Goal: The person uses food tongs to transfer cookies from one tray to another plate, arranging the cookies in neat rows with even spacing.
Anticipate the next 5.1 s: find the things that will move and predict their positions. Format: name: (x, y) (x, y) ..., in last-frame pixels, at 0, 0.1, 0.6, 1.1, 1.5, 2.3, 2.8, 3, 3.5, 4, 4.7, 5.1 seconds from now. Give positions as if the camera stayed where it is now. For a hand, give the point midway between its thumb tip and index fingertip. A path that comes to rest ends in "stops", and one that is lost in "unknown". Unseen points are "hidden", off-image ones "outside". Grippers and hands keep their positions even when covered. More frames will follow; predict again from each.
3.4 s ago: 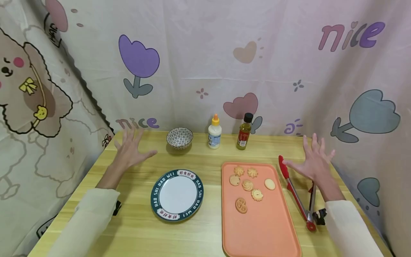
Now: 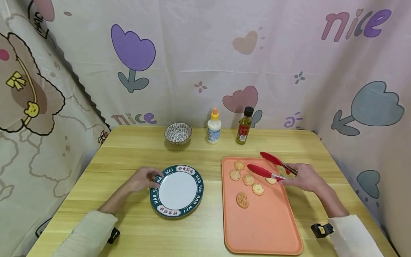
red and steel food tongs: (284, 173) (283, 173) (285, 178) (283, 175) (271, 169) (220, 168) (207, 175) (205, 176) (204, 177) (224, 172) (256, 168) (269, 171)
star-shaped golden cookie: (253, 167) (253, 167) (253, 167) (252, 163) (240, 158) (189, 162) (176, 172) (174, 174) stops
right hand: (280, 176) (280, 176) (278, 180) (275, 176) (262, 170) (210, 169) (197, 177) (195, 179) (195, 180) (213, 175) (245, 169) (257, 170)

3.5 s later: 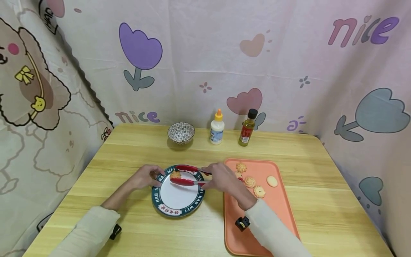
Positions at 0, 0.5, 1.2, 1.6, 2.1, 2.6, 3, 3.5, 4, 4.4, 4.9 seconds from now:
red and steel food tongs: (207, 178) (226, 173) (258, 171) (272, 173) (274, 176) (275, 177) (273, 175) (263, 171) (245, 168) (230, 172) (221, 179)
flower-shaped golden cookie: (241, 168) (241, 168) (241, 168) (241, 168) (241, 168) (243, 167) (241, 164) (230, 160) (213, 159) (199, 165) (188, 174)
right hand: (197, 180) (216, 175) (247, 171) (259, 173) (264, 177) (265, 176) (263, 175) (251, 171) (234, 171) (220, 175) (210, 181)

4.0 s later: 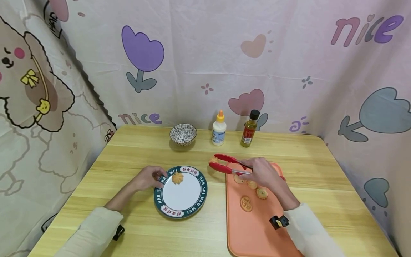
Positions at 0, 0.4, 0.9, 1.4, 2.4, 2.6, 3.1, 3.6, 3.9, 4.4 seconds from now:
red and steel food tongs: (247, 169) (232, 173) (223, 180) (221, 181) (257, 180) (264, 182) (272, 186) (272, 186) (270, 184) (255, 178)
flower-shaped golden cookie: (215, 160) (200, 166) (190, 175) stops
round cookie with dark specks: (239, 178) (239, 178) (239, 178) (239, 178) (239, 178) (239, 178) (239, 178) (238, 177) (236, 174) (222, 169)
right hand: (236, 172) (222, 176) (212, 182) (212, 182) (247, 181) (254, 183) (263, 187) (263, 188) (260, 186) (245, 180)

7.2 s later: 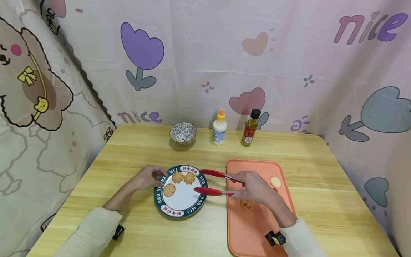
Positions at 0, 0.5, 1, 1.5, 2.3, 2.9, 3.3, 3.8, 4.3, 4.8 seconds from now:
red and steel food tongs: (236, 186) (263, 185) (282, 189) (290, 195) (281, 190) (253, 182) (232, 183) (218, 189) (215, 191) (225, 192)
round swirl cookie: (253, 182) (253, 182) (253, 182) (253, 182) (244, 176) (220, 172) (198, 176) (184, 185) (182, 189) (182, 190)
right hand: (225, 188) (254, 187) (272, 190) (281, 197) (271, 191) (244, 185) (223, 186) (208, 193) (206, 194) (215, 194)

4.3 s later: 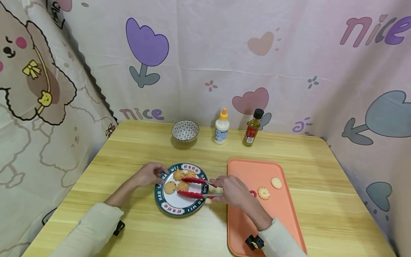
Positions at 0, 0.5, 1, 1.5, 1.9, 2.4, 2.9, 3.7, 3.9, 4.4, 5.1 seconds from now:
red and steel food tongs: (216, 190) (226, 191) (252, 190) (284, 189) (298, 192) (309, 195) (311, 196) (309, 197) (306, 195) (291, 188) (255, 181)
smooth pale oval cookie: (276, 183) (276, 183) (276, 183) (276, 183) (276, 183) (276, 183) (276, 183) (275, 181) (273, 179) (258, 174) (223, 173)
right hand: (207, 193) (216, 194) (241, 192) (273, 190) (286, 192) (301, 198) (303, 198) (301, 199) (298, 196) (281, 188) (244, 184)

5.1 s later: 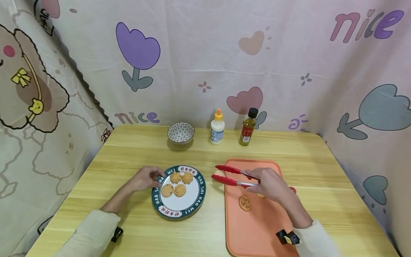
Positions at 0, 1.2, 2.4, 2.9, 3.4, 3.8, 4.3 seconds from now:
red and steel food tongs: (252, 181) (227, 188) (284, 193) (296, 200) (299, 204) (298, 202) (284, 196)
smooth pale oval cookie: (219, 173) (194, 188) stops
pale scalloped cookie: (261, 191) (261, 191) (261, 191) (261, 191) (261, 190) (260, 188) (246, 182)
right hand: (241, 184) (217, 192) (272, 193) (287, 204) (291, 209) (289, 206) (274, 197)

